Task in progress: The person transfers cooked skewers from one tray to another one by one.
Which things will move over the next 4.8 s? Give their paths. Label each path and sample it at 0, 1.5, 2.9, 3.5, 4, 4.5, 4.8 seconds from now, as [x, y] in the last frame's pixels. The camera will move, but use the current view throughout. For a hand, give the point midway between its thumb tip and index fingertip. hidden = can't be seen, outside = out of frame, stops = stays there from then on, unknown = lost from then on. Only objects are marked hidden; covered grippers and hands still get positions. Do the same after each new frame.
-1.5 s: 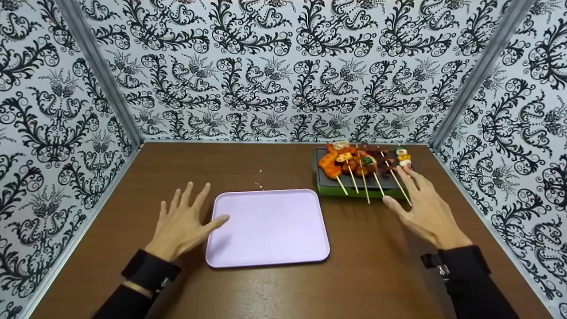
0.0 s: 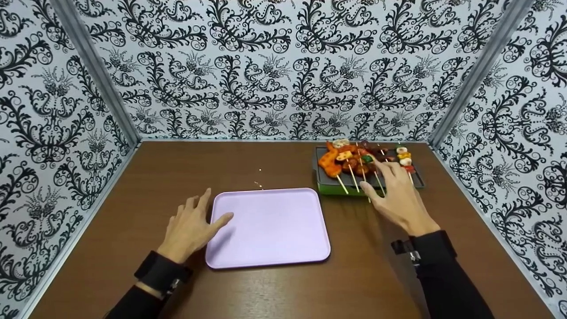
left hand: [220, 205] [222, 209] [216, 216] stops
right hand: [371, 175] [344, 180] [345, 186] stops

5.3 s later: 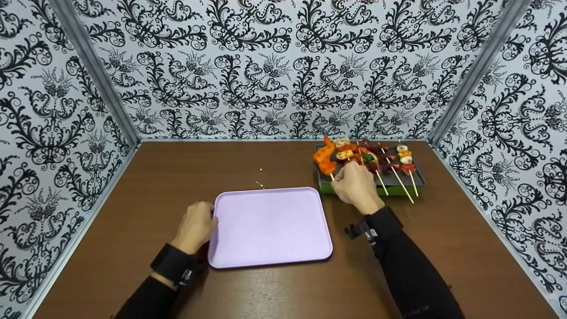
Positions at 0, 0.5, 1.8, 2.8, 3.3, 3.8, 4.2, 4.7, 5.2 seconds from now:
orange chicken wing skewer: [324, 159] [312, 162] [268, 189] [239, 208] [229, 215] [229, 218] [229, 220] [226, 223] [226, 224]
right hand: [343, 187] [326, 190] [281, 220] [252, 238] [240, 248] [234, 254] [230, 257] [228, 260] [225, 262]

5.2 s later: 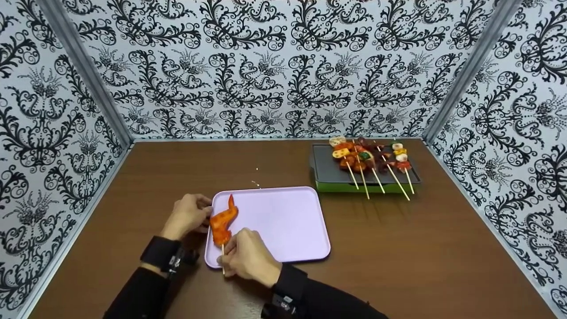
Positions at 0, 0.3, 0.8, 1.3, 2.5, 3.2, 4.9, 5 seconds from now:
right hand: [222, 263] [220, 262] [222, 260] [236, 246] [289, 199] [318, 177] unknown

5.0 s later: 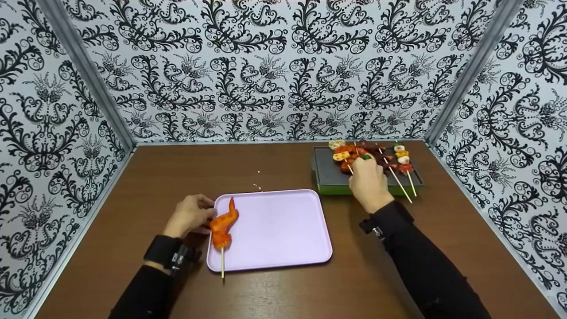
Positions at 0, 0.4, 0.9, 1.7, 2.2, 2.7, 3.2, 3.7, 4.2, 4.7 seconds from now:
lotus root and mushroom skewer: [342, 157] [342, 157] [342, 157] [339, 153] [335, 151] [327, 152] [319, 156] [310, 164] [300, 170] [289, 177]

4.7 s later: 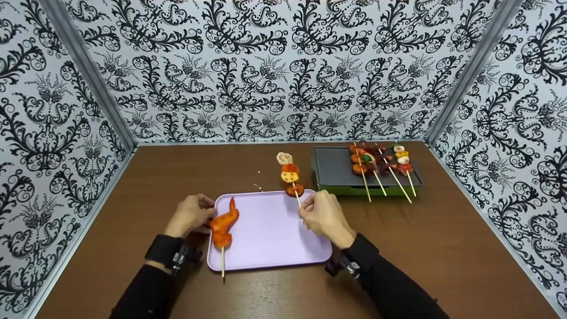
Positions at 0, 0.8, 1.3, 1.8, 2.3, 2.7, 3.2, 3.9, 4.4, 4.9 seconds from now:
lotus root and mushroom skewer: [290, 177] [273, 194] [264, 202] [253, 209] [245, 216] [241, 218] stops
right hand: [304, 213] [286, 230] [276, 238] [266, 247] [256, 254] [248, 259] [240, 261] [243, 262] [247, 255] [252, 248]

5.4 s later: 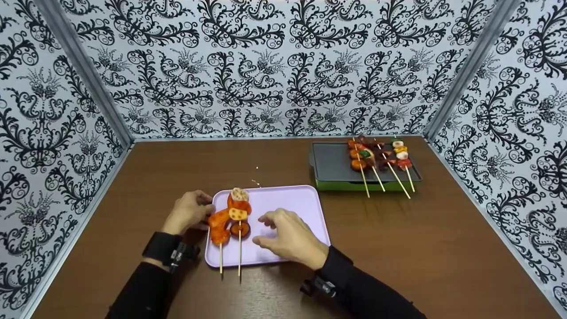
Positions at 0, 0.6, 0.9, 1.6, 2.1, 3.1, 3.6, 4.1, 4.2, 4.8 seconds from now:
right hand: [258, 234] [268, 221] [278, 215] [314, 198] [334, 190] [359, 179] [364, 183] stops

